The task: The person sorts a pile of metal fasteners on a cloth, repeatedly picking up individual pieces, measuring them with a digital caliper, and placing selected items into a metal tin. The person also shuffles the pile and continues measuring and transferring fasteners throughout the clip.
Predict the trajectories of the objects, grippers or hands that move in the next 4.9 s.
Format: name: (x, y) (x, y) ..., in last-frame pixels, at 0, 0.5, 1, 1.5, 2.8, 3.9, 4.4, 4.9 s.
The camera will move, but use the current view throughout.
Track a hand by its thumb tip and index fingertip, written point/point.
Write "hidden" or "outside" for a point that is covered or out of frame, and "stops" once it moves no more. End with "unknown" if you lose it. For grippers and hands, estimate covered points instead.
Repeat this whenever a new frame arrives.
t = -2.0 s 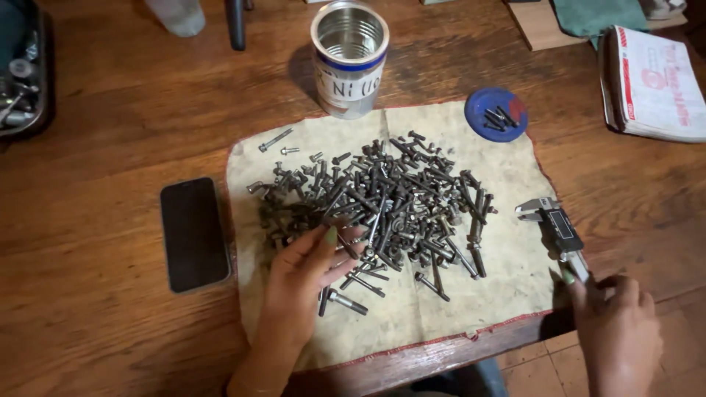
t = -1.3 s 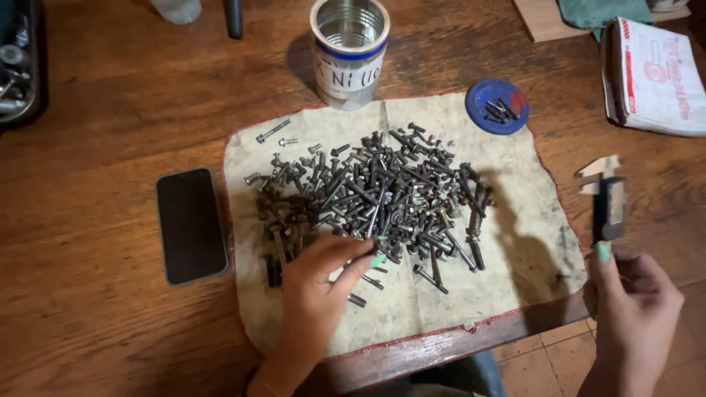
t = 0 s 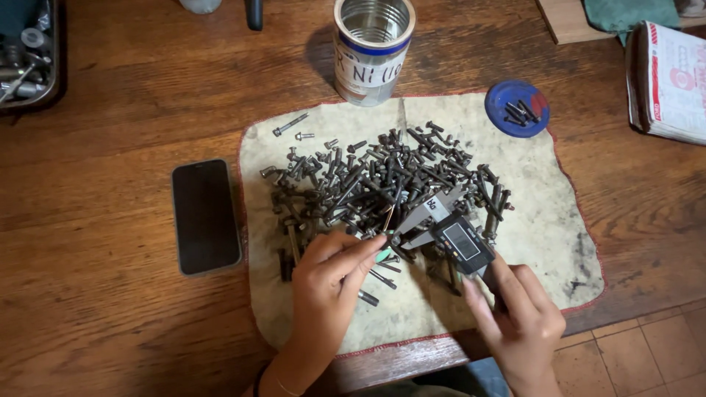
digital caliper: (471, 255) (468, 253) (468, 252) (468, 253) (469, 252) (479, 245) (608, 237) (566, 240)
short dark bolt: (390, 238) (390, 237) (390, 237) (390, 237) (392, 238) (371, 235) (317, 232) hidden
left hand: (375, 254)/(380, 234) (373, 253)/(379, 233) (373, 253)/(379, 235) (374, 253)/(380, 234) (376, 254)/(382, 235) (357, 249)/(364, 229) (304, 241)/(302, 234) (329, 203)/(316, 202)
right hand: (470, 278)/(488, 256) (464, 273)/(485, 253) (464, 272)/(489, 254) (465, 273)/(489, 258) (466, 274)/(491, 259) (477, 271)/(499, 253) (594, 255)/(603, 275) (559, 265)/(590, 252)

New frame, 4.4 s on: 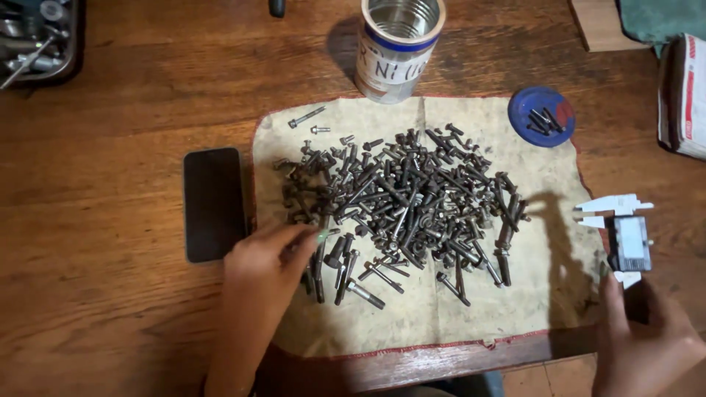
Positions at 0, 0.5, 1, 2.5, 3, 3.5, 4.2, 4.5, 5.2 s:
digital caliper: (631, 259) (584, 258) stops
labelled metal tin: (398, 46) (398, 46) (398, 46) (398, 46) (398, 46) (398, 46) (398, 46) (398, 46) (392, 32)
dark steel bolt: hidden hidden (329, 198) (351, 223) (351, 219) hidden hidden hidden hidden
small bunch of bolts: hidden hidden hidden hidden hidden hidden hidden (400, 120) (345, 46)
left hand: (317, 240)/(314, 232) (342, 202)/(329, 199) (341, 200)/(337, 194) (340, 234)/(339, 217) (339, 231)/(335, 214) outside (346, 137)/(355, 140) (399, 119)/(400, 96) (334, 57)/(347, 7)
right hand: (613, 276)/(621, 298) (574, 282)/(607, 272) (473, 264)/(508, 228) (387, 229)/(391, 188) (390, 249)/(394, 203) (594, 232)/(502, 185) (632, 204)/(527, 181) (598, 170)/(519, 177) (393, 62)/(417, 23)

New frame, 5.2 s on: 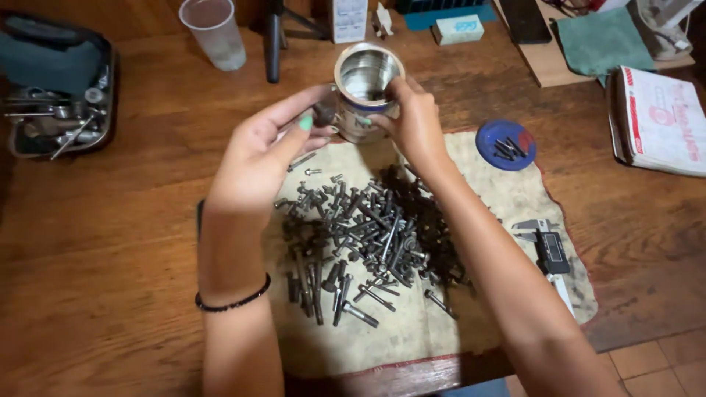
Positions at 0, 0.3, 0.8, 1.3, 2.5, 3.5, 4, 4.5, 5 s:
labelled metal tin: (366, 94) (372, 83) (361, 134) (359, 126) (389, 147) stops
small bunch of bolts: (322, 115) (325, 116) (336, 104) (318, 99) hidden hidden hidden hidden hidden
left hand: (313, 124)/(322, 86) (302, 122)/(319, 83) (318, 113)/(320, 81) (311, 105)/(309, 71) (349, 175)/(358, 163) (347, 203)/(350, 206) (356, 194)/(352, 205) (343, 203)/(346, 207) (386, 148)/(390, 136)
right hand: (369, 116)/(384, 86) (381, 124)/(395, 91) (376, 141)/(383, 125) (376, 158)/(372, 148) (381, 238)/(384, 215) (424, 166)/(418, 146) (409, 243)/(399, 236) (409, 135)/(410, 113) (417, 234)/(398, 222)

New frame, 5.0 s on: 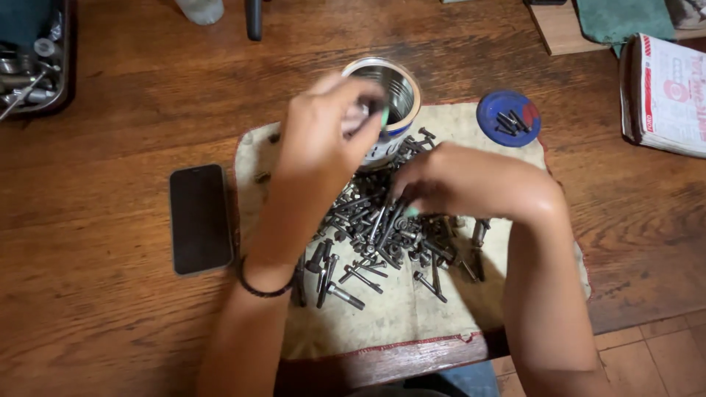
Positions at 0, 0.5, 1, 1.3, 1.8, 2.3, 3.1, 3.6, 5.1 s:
handful of steel bolts: (362, 114) (358, 97) hidden hidden hidden hidden hidden hidden hidden
long silver bolt: (379, 221) (379, 221) (379, 221) (379, 221) (379, 221) (379, 221) (379, 221) (379, 229) (453, 55)
left hand: (378, 118)/(384, 104) (370, 99)/(372, 67) (356, 203)/(356, 210) (376, 234)/(393, 243) (376, 248)/(381, 245) (368, 222)/(365, 190) (372, 239)/(368, 223) (344, 220)/(346, 206) (341, 207)/(349, 194)
right hand: (410, 215)/(389, 202) (360, 222)/(345, 226) (416, 84)/(419, 75) (412, 98)/(409, 78) (422, 216)/(408, 196) (402, 144)/(394, 138) (394, 172)/(387, 151) (401, 214)/(380, 207) (492, 54)/(490, 33)

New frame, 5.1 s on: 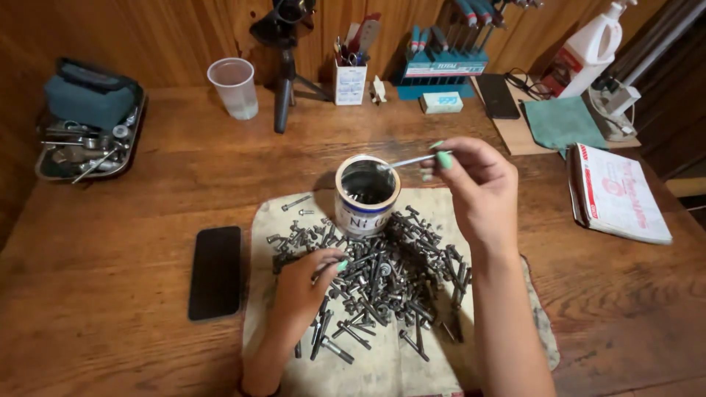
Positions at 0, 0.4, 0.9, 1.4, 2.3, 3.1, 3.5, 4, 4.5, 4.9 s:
dark steel bolt: (329, 262) (335, 254) (345, 253) hidden hidden hidden hidden hidden hidden hidden
right hand: (439, 160)/(438, 148) (424, 162)/(420, 155) (356, 269)/(338, 247) (364, 207)/(360, 200) (357, 269)/(340, 248) (366, 269)/(357, 255) (360, 238)/(356, 224) (390, 190)/(394, 175) (355, 286)/(352, 280) (348, 237)/(340, 229)

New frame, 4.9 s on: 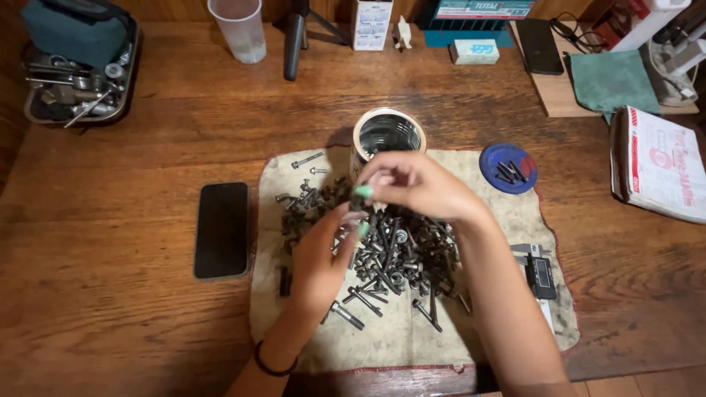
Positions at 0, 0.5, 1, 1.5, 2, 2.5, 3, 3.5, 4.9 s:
thick black round-headed bolt: (357, 206) (362, 231) (381, 246) (383, 247) (395, 256) (397, 255) (541, 181) (543, 200) hidden
left hand: (361, 227)/(356, 208) (355, 235)/(347, 227) (379, 245)/(378, 242) (377, 247)/(378, 242) (386, 254)/(390, 246) (400, 262)/(384, 237) (366, 244)/(363, 231) (370, 243)/(365, 233) (341, 222)/(341, 208)
right hand: (367, 198)/(358, 189) (378, 241)/(372, 237) (376, 248)/(363, 234) (376, 249)/(363, 236) (393, 257)/(381, 249) (408, 255)/(395, 248) (510, 184)/(537, 171) (520, 197)/(539, 176) (392, 243)/(381, 239)

